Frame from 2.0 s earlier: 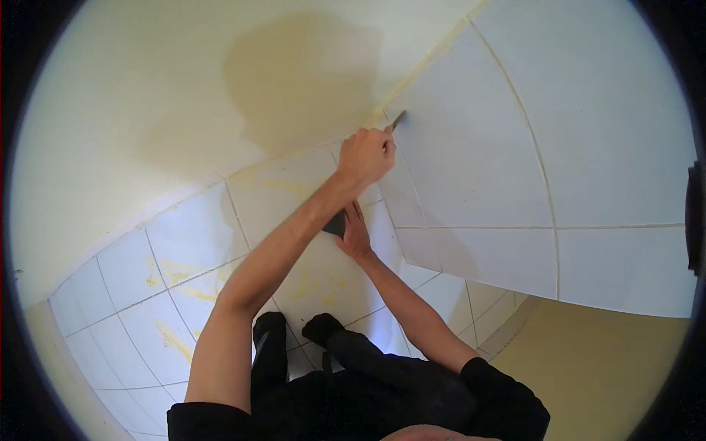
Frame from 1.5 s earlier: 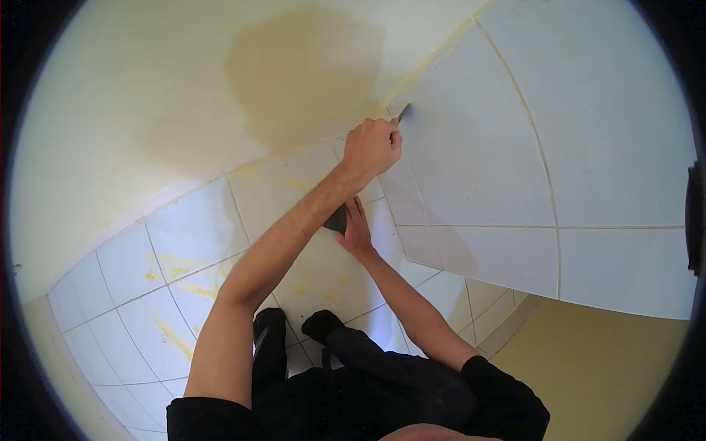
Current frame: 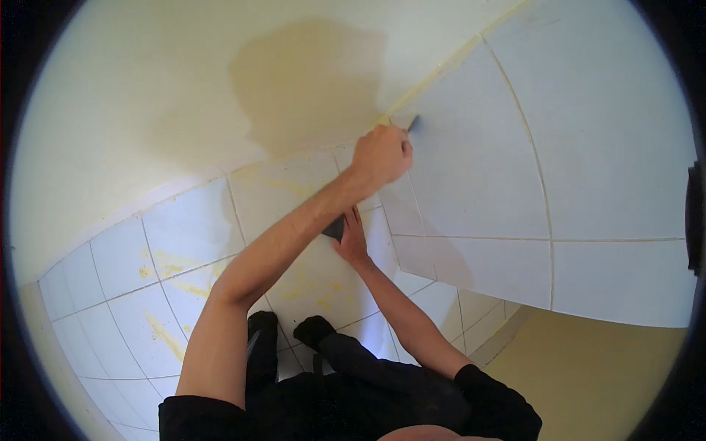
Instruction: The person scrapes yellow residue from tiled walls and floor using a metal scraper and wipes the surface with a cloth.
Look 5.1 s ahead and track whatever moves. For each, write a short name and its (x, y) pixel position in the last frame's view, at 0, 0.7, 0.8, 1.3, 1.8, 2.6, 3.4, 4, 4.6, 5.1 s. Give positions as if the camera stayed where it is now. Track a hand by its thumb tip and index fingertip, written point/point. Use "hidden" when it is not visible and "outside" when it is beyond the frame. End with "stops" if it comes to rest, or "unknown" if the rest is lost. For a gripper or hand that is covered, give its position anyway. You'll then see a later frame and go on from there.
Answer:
metal scraper: (410, 128) (400, 124) (414, 133) (416, 131) (414, 125) (415, 123) (421, 120) (407, 114) (415, 114) (412, 121)
left hand: (402, 143)/(398, 148) (397, 143)/(393, 149) (404, 148)/(399, 153) (407, 145)/(402, 151) (407, 138)/(403, 143) (407, 137)/(403, 140) (414, 138)/(410, 142) (405, 135)/(402, 134) (408, 128)/(403, 132) (409, 141)/(404, 148)

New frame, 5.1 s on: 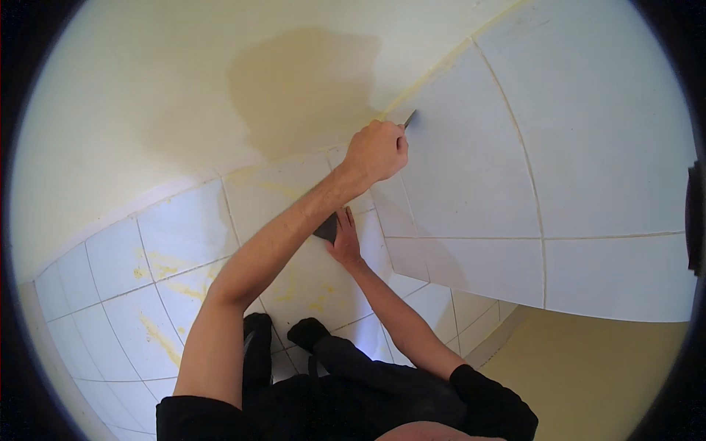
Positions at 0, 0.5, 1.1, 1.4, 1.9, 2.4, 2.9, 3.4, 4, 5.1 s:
metal scraper: (407, 122) (430, 121) (442, 122) (436, 112) (426, 113) (434, 117) (440, 106) (430, 90) (439, 102) (427, 82)
dark gray cloth: (328, 228) (334, 231) (325, 194) (333, 232) (333, 229) (336, 232) (334, 232) (327, 225) (329, 226) (322, 219)
left hand: (404, 142)/(398, 149) (426, 145)/(420, 152) (438, 144)/(430, 152) (433, 133)/(421, 142) (424, 132)/(417, 141) (430, 138)/(421, 147) (432, 120)/(426, 127) (422, 110)/(417, 114) (424, 118)/(415, 124) (417, 105)/(413, 108)

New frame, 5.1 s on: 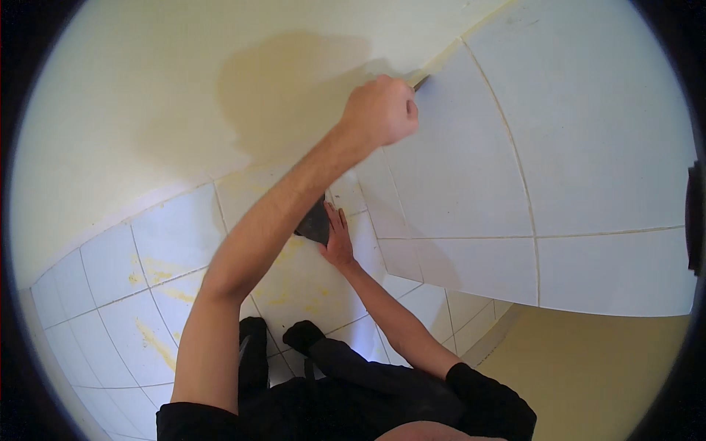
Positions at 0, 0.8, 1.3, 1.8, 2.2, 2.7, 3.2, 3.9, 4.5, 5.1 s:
metal scraper: (416, 87) (418, 86) (419, 86) (434, 88) (438, 90) (443, 92) (436, 80) (436, 86) (430, 74) (437, 72)
left hand: (406, 109)/(402, 113) (408, 110)/(403, 112) (407, 109)/(405, 111) (425, 113)/(419, 118) (421, 108)/(417, 110) (427, 108)/(421, 110) (421, 105)/(417, 106) (421, 102)/(418, 105) (421, 94)/(416, 98) (422, 87)/(424, 83)

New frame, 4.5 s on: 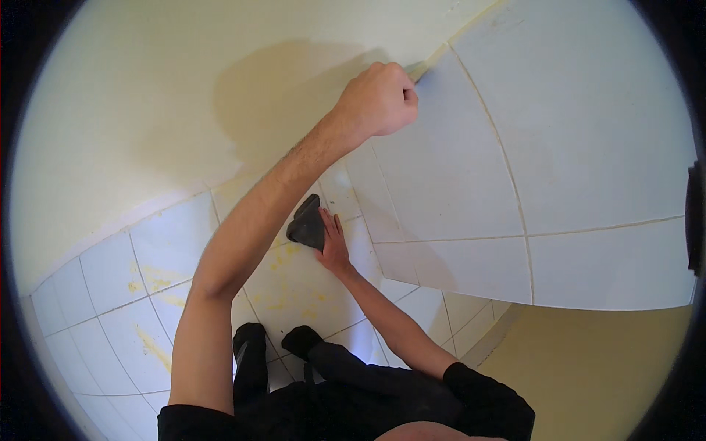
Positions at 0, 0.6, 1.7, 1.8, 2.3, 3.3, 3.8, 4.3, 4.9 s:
metal scraper: (415, 79) (422, 77) (430, 85) (425, 76) (424, 72) (423, 71) (428, 64) (431, 68) (436, 77)
left hand: (406, 100)/(402, 104) (407, 92)/(410, 88) (411, 89)/(409, 88) (412, 88)/(410, 87) (408, 87)/(406, 86) (405, 86)/(402, 92) (414, 83)/(413, 78) (414, 82)/(415, 80) (415, 90)/(406, 97)

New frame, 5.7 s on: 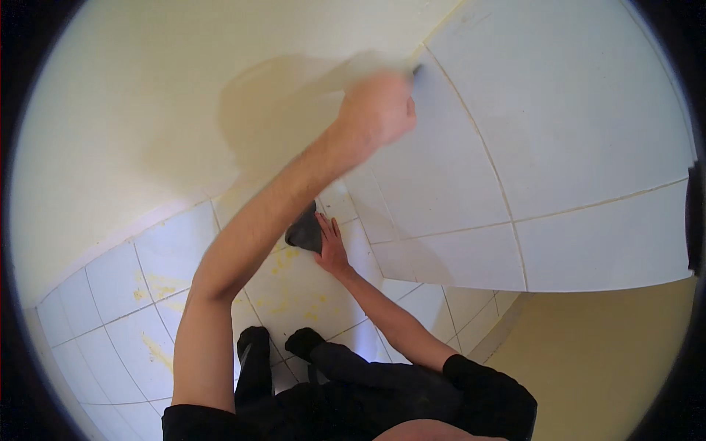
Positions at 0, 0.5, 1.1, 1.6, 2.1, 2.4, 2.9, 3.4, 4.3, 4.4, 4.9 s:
metal scraper: (414, 74) (411, 67) (422, 65) (423, 72) (419, 71) (412, 63) (407, 108) (345, 161) (332, 181) (326, 175) (270, 150)
dark gray cloth: (306, 230) (304, 229) (307, 231) (306, 231) (305, 230) (305, 228) (312, 232) (353, 194) (338, 191) (341, 188) (368, 199)
left hand: (402, 99)/(396, 102) (398, 97)/(394, 101) (405, 90)/(403, 96) (405, 89)/(403, 95) (403, 94)/(400, 97) (406, 98)/(403, 100) (379, 128)/(387, 115) (327, 182)/(339, 155) (311, 185)/(312, 206) (305, 181)/(306, 197) (253, 159)/(266, 174)
right hand: (318, 248)/(317, 221) (317, 251)/(316, 222) (317, 249)/(317, 221) (316, 251)/(317, 222) (317, 252)/(318, 223) (318, 251)/(319, 223) (323, 249)/(322, 220) (363, 198)/(351, 170) (356, 211)/(341, 181) (360, 211)/(347, 179) (395, 197)/(373, 184)

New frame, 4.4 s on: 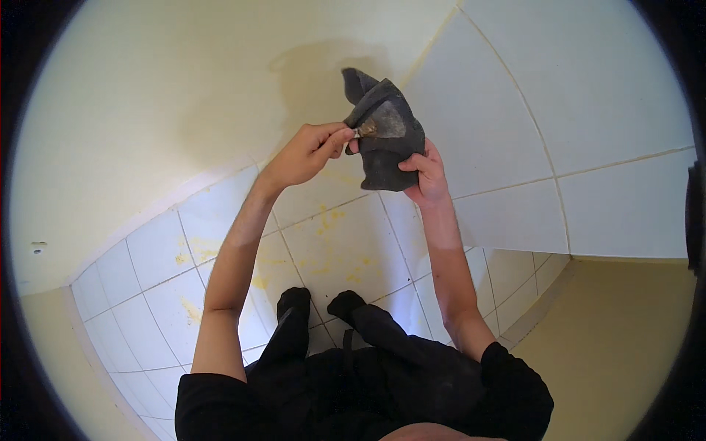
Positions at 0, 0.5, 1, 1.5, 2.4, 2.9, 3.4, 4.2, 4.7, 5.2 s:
metal scraper: (372, 127) (317, 105) (370, 110) (469, 11) (448, 64) (462, 65) (458, 28) (447, 28) (453, 27) (457, 35)
dark gray cloth: (387, 141) (413, 158) (375, 194) (372, 205) (384, 209) (359, 202) (361, 203) (355, 209) stops
left hand: (352, 132)/(353, 149) (300, 113)/(313, 128) (352, 124)/(369, 114) (450, 10)/(444, 16) (448, 73)/(438, 75) (454, 80)/(452, 79) (451, 58)/(449, 43) (446, 54)/(446, 39) (449, 59)/(448, 41) (447, 60)/(445, 44)
right hand: (406, 164)/(392, 133) (440, 156)/(418, 143) (368, 193)/(379, 184) (351, 215)/(355, 194) stops

